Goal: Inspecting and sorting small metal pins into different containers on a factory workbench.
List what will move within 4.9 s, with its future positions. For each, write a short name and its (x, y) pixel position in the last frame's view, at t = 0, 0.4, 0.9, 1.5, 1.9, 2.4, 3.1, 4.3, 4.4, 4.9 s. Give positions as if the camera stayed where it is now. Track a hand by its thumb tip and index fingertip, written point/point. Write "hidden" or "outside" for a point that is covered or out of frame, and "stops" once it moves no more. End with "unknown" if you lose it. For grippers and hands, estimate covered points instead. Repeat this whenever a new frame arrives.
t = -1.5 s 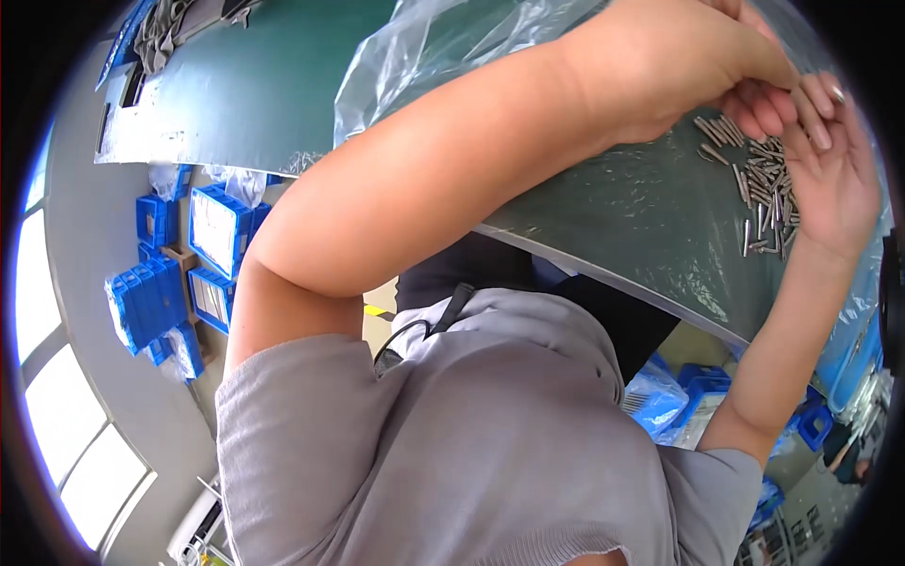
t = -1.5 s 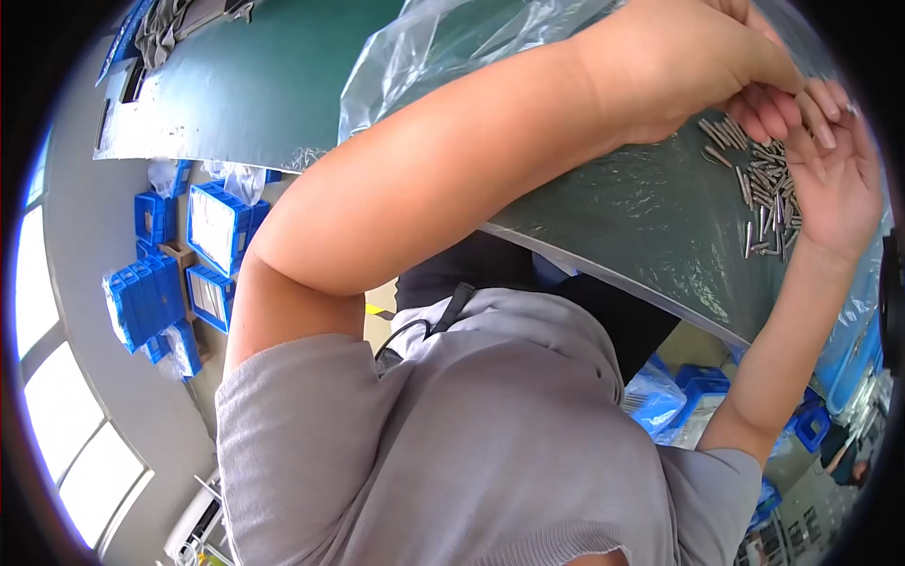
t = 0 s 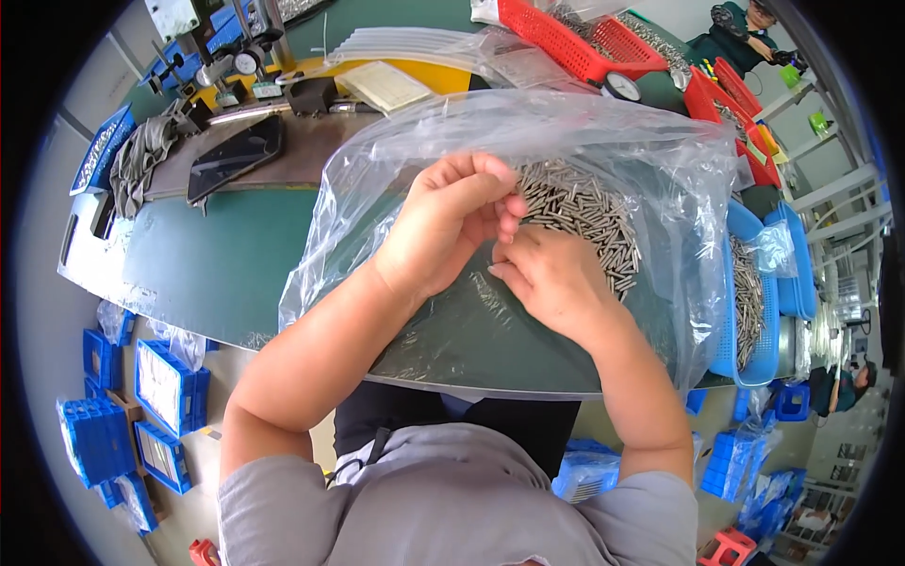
small metal pin: hidden (559, 202) (544, 211) (530, 212) (558, 183) hidden hidden hidden hidden hidden
left hand: (502, 175)/(508, 180) (514, 203)/(519, 209) (518, 204)/(522, 207) (517, 205)/(520, 211) (497, 197)/(501, 201) (516, 197)/(520, 199) (495, 170)/(495, 177) (512, 196)/(517, 203) stops
right hand: (503, 268)/(507, 250) (584, 191)/(571, 196) (567, 202)/(561, 203) (545, 216)/(542, 217) (580, 187)/(583, 188) (766, 267)/(767, 256) (512, 258)/(511, 241) (550, 209)/(552, 206) stops

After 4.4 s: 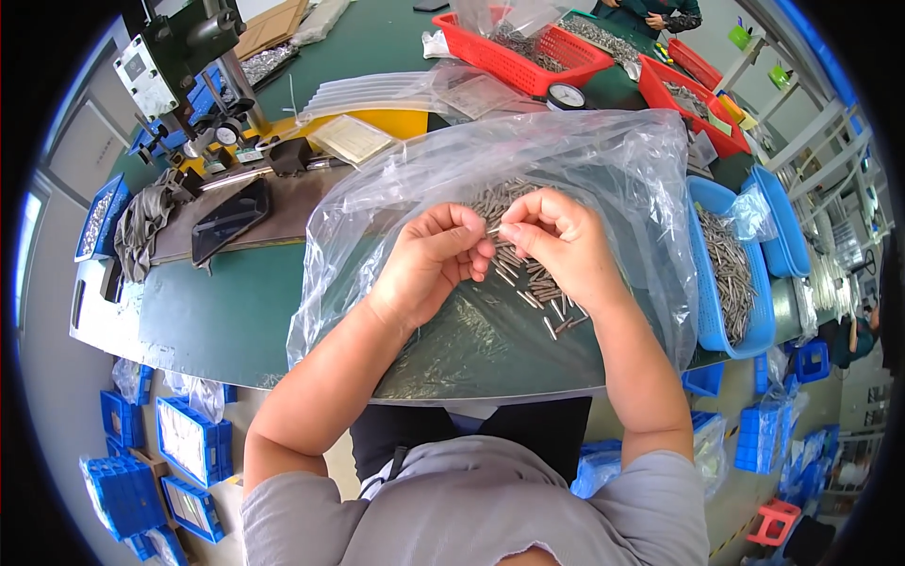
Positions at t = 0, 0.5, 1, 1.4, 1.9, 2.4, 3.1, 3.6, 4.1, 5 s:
small metal pin: (493, 229) (493, 233) (538, 202) hidden hidden hidden hidden hidden hidden hidden
left hand: (473, 222)/(479, 227) (476, 223)/(482, 228) (458, 211)/(464, 215) (450, 207)/(456, 209) (471, 219)/(479, 225) (476, 225)/(480, 232) (439, 196)/(445, 199) (444, 202)/(453, 205) (445, 201)/(451, 204) (476, 220)/(481, 228)
right hand: (507, 227)/(509, 224) (506, 227)/(504, 224) (553, 185)/(543, 189) (494, 259)/(504, 249) (514, 215)/(510, 212) (497, 235)/(495, 237) (494, 253)/(495, 238) (493, 259)/(497, 253) (476, 266)/(484, 258) (516, 215)/(513, 212)

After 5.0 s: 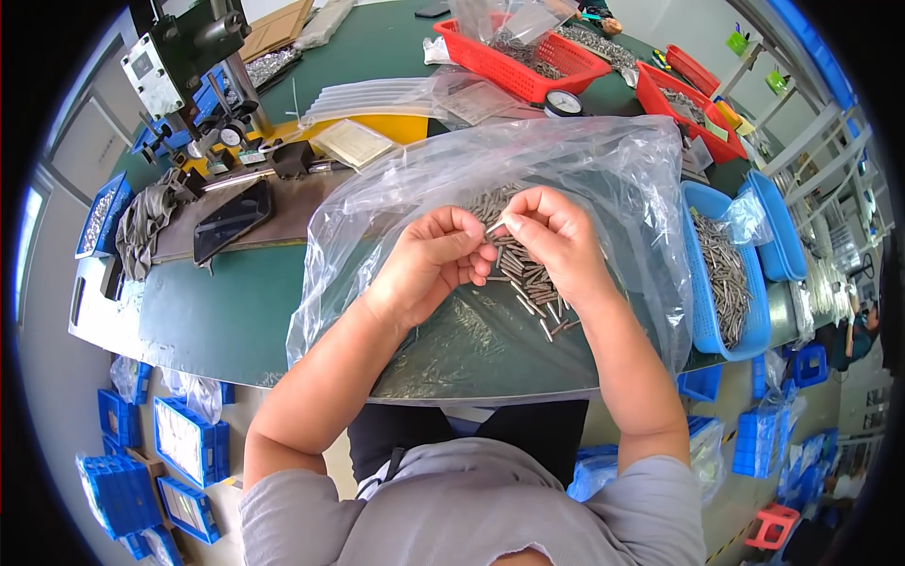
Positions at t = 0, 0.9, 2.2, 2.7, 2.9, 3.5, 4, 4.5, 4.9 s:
small metal pin: (495, 226) (540, 197) hidden hidden hidden hidden hidden hidden hidden
small metal pin: hidden hidden (496, 226) (495, 225) (489, 233) (533, 217) hidden hidden hidden
left hand: (473, 223)/(479, 231) (457, 214)/(463, 218) unknown
right hand: (512, 219)/(509, 216) (544, 196)/(537, 193) (513, 214)/(502, 215) (512, 215)/(503, 217) (504, 224)/(499, 221) (546, 190)/(534, 186) (494, 245)/(497, 238) (500, 223)/(499, 223) (496, 234)/(493, 236)

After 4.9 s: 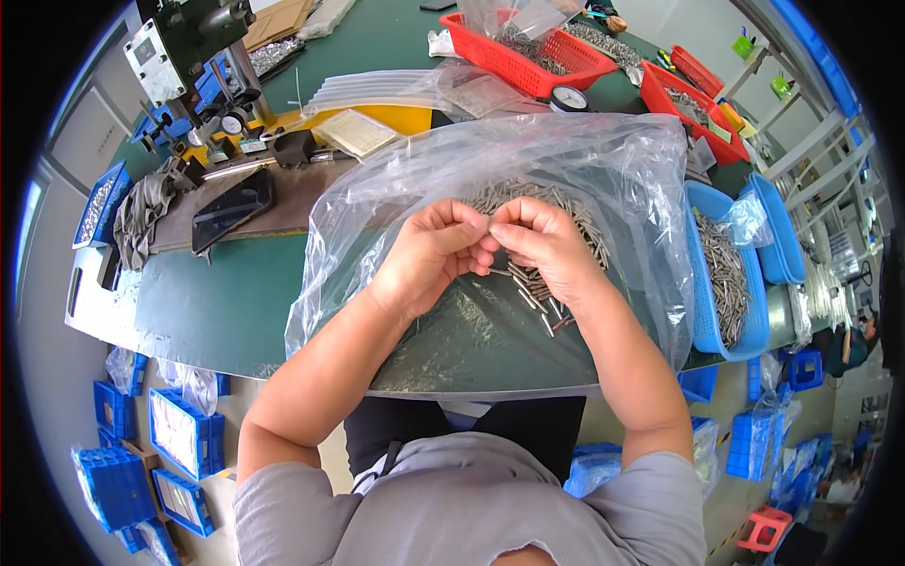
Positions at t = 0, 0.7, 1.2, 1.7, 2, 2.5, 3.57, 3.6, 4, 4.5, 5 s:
small metal pin: hidden (494, 267) (498, 223) (485, 224) hidden hidden hidden hidden hidden hidden hidden
left hand: (477, 218)/(480, 224) (455, 198)/(459, 204) (470, 211)/(473, 218) (475, 221)/(481, 226) (469, 221)/(474, 220) (465, 207)/(469, 212) (450, 191)/(457, 192) (449, 191)/(456, 192) (451, 189)/(455, 192) (467, 207)/(473, 212) (478, 221)/(483, 226)
right hand: (500, 226)/(496, 228) (508, 273)/(511, 262) (509, 213)/(514, 219) (493, 224)/(495, 234) (499, 216)/(502, 218) (728, 224)/(729, 224) (515, 262)/(508, 234) (518, 261)/(511, 233) (527, 302)/(528, 288) (519, 223)/(516, 221) (515, 230)/(515, 226)

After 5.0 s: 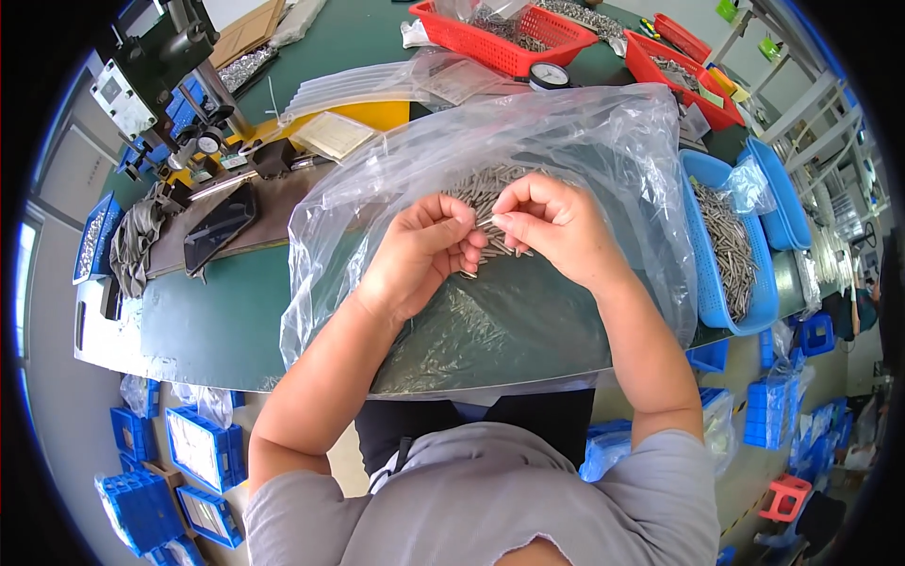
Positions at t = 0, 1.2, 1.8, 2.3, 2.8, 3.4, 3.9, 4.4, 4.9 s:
small metal pin: (486, 222) (528, 182) hidden hidden hidden hidden hidden hidden hidden
left hand: (464, 212)/(469, 217) (439, 194)/(442, 196) (441, 195)/(445, 199) (466, 214)/(468, 218) (472, 221)/(477, 224) (439, 195)/(443, 198) (445, 200)/(450, 204) (473, 222)/(477, 224) (478, 226)/(483, 230)
right hand: (502, 217)/(502, 214) (539, 171)/(531, 172) (501, 244)/(500, 235) (499, 210)/(501, 213) (493, 222)/(493, 227) (496, 249)/(503, 244) (501, 245)/(506, 236) (497, 226)/(499, 226) (494, 225)/(504, 231)

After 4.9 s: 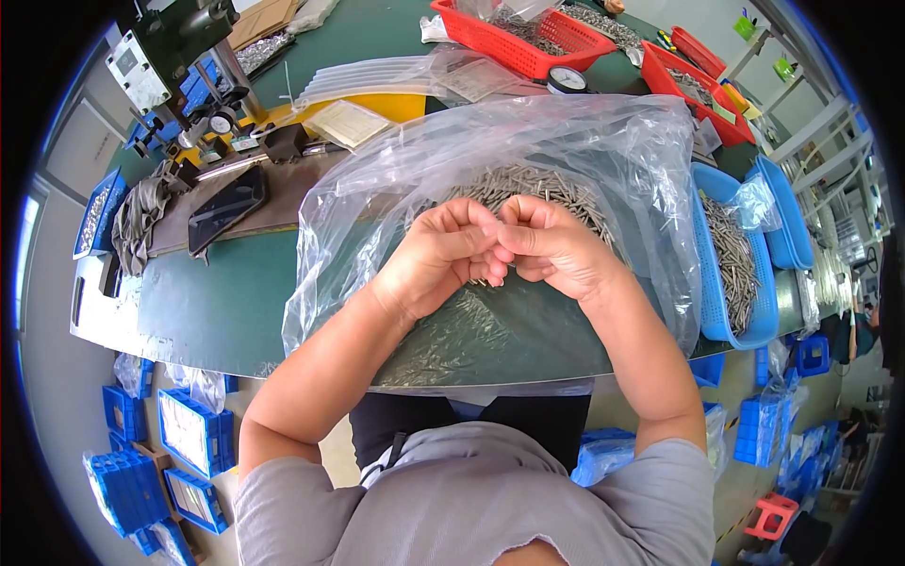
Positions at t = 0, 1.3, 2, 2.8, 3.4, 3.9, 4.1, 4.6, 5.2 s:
small metal pin: hidden hidden (494, 227) (550, 229) hidden hidden hidden hidden hidden
left hand: (491, 224)/(495, 229) (461, 197)/(468, 202) (480, 214)/(484, 217) (452, 189)/(459, 193) (462, 197)/(467, 202) (481, 213)/(485, 217) (482, 216)/(486, 218) (442, 181)/(446, 189) (458, 192)/(463, 198)
right hand: (508, 224)/(516, 231) (501, 252)/(507, 246) (508, 222)/(509, 222) (538, 198)/(528, 203) (514, 221)/(515, 225) (511, 215)/(508, 215) (505, 221)/(502, 224) (517, 208)/(511, 209) (501, 250)/(502, 244)

